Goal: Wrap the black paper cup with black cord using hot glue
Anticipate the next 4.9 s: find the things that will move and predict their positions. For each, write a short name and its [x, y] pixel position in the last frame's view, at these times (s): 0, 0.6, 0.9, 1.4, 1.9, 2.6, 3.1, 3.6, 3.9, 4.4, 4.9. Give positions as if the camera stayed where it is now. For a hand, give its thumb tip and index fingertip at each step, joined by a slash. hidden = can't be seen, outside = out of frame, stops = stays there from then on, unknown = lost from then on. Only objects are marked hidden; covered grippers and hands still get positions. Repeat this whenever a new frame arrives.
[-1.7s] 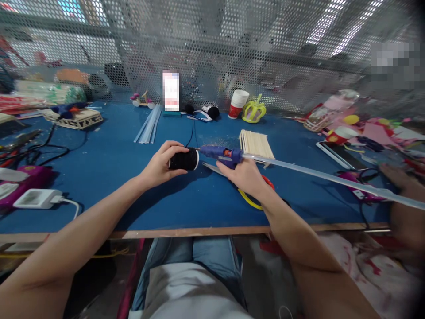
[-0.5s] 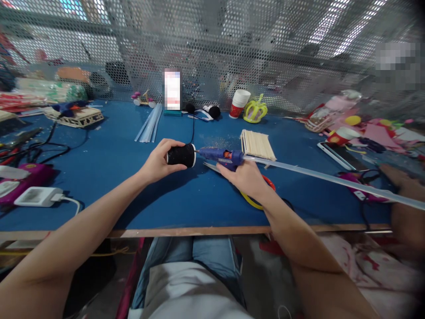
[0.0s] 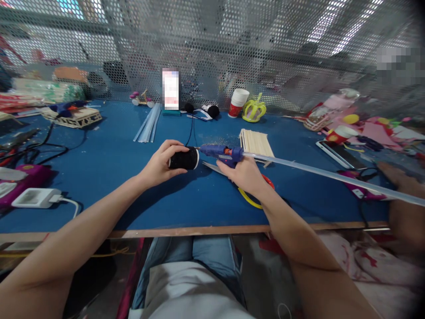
black cord-wrapped paper cup: [184, 159] [179, 154] [177, 154] [177, 154] [179, 155] [185, 160] [195, 176] [191, 177] [193, 180] [194, 177] [195, 173]
blue hot glue gun: [224, 153] [222, 157] [221, 159] [225, 153] [254, 130] [255, 142] stops
black cord: [191, 131] [191, 131] [191, 131] [191, 131] [191, 131] [191, 131] [203, 139] [220, 146] [215, 145] [208, 143] [207, 143]
left hand: [187, 170]/[189, 151] [185, 162]/[180, 145] [184, 159]/[178, 145] [183, 157]/[178, 145] [184, 159]/[180, 146] [190, 173]/[187, 149] [195, 192]/[201, 164] [195, 181]/[193, 166] [195, 191]/[196, 168] [196, 194]/[199, 165] [196, 190]/[200, 163]
right hand: [219, 162]/[220, 163] [216, 166]/[217, 164] [216, 168]/[216, 167] [218, 164]/[221, 166] [251, 134]/[257, 145] [243, 133]/[241, 140] [199, 151]/[199, 155] [223, 136]/[225, 143] [214, 140]/[219, 148] [205, 148]/[213, 156] [205, 149]/[212, 157]

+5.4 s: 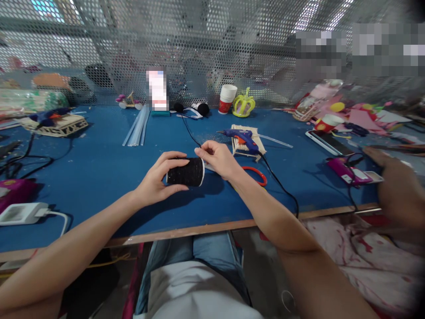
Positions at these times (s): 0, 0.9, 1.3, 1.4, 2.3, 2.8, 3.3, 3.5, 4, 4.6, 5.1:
black cord-wrapped paper cup: [186, 173] [177, 163] [179, 167] [181, 169] [179, 165] [178, 165] [174, 160] stops
blue hot glue gun: [244, 138] [244, 138] [244, 138] [244, 138] [241, 136] [241, 129] [226, 139] [218, 146] [217, 152] stops
black cord: [196, 142] [189, 136] [187, 140] [188, 139] [177, 133] stops
left hand: [187, 188]/[189, 163] [181, 168]/[179, 149] [186, 175]/[181, 156] [188, 180]/[184, 159] [186, 175]/[181, 155] [185, 176]/[179, 153] [182, 171]/[176, 150] [180, 168]/[173, 148] [178, 166]/[172, 148] [179, 167]/[172, 147] [180, 170]/[174, 149]
right hand: [193, 149]/[203, 156] [186, 176]/[184, 173] [199, 145]/[195, 151] [199, 144]/[189, 154] [240, 137]/[247, 138] [244, 140]/[247, 135] [220, 151]/[222, 154] [213, 159]/[217, 161] stops

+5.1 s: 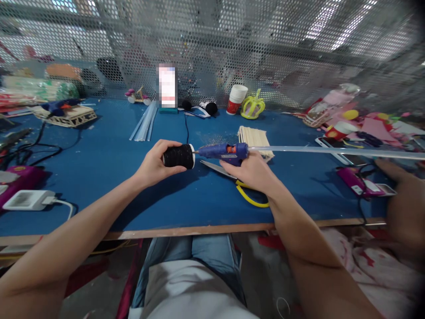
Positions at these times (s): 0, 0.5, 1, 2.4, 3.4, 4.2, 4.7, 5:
blue hot glue gun: [226, 152] [227, 153] [227, 151] [229, 150] [227, 156] [227, 148] [230, 143] [248, 129]
left hand: [185, 168]/[181, 146] [185, 168]/[182, 146] [185, 169]/[183, 147] [186, 172]/[188, 151] [186, 168]/[181, 149] [188, 175]/[189, 152] [187, 171]/[184, 149] [185, 165]/[179, 145]
right hand: [222, 161]/[225, 164] [222, 162]/[227, 165] [222, 161]/[229, 166] [224, 160]/[230, 165] [225, 165]/[228, 168] [223, 159]/[229, 163] [224, 154]/[232, 160] [244, 136]/[249, 143]

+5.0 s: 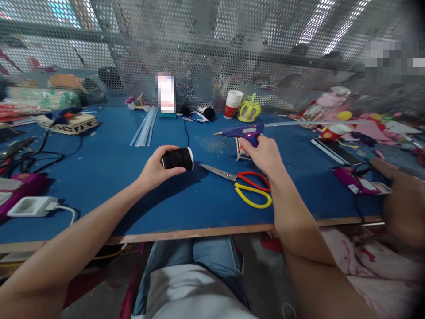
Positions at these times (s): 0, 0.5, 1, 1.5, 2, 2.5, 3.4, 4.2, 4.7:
black cord-wrapped paper cup: [178, 159] [179, 161] [185, 169] [190, 176] [190, 176] [188, 177] [190, 177] [187, 174] [180, 161]
blue hot glue gun: [244, 133] [244, 139] [249, 142] stops
black cord: [187, 134] [187, 134] [187, 134] [187, 139] [191, 141] [211, 146] [199, 143] [197, 144] [189, 134]
left hand: [184, 169]/[178, 150] [186, 170]/[179, 151] [189, 182]/[188, 157] [189, 187]/[196, 168] [192, 191]/[193, 159] [191, 185]/[189, 167] [193, 194]/[192, 166] [192, 189]/[187, 163] [188, 172]/[177, 150]
right hand: [240, 139]/[246, 145] [244, 141]/[252, 147] [233, 136]/[231, 144] [183, 155]/[196, 169] [194, 154]/[197, 157] [206, 139]/[213, 145] [198, 150]/[204, 156] stops

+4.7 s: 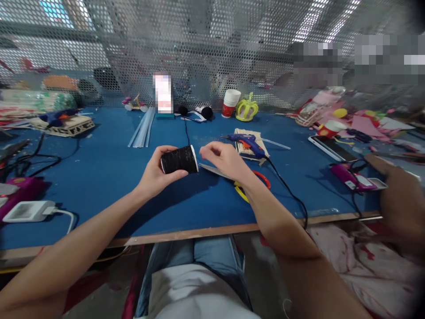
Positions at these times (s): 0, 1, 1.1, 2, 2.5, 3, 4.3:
black cord-wrapped paper cup: [179, 161] [185, 168] [186, 169] [193, 181] [190, 175] [185, 169] [176, 158]
blue hot glue gun: [247, 142] [247, 142] [247, 142] [247, 142] [247, 142] hidden [222, 156]
left hand: [188, 173]/[176, 151] [190, 177]/[185, 158] [191, 178]/[185, 159] [194, 190]/[200, 164] [194, 186]/[192, 164] [189, 179]/[186, 158] [182, 168]/[175, 149]
right hand: [198, 152]/[200, 158] [198, 149]/[192, 158] [197, 150]/[190, 160] [191, 147]/[183, 139] unknown

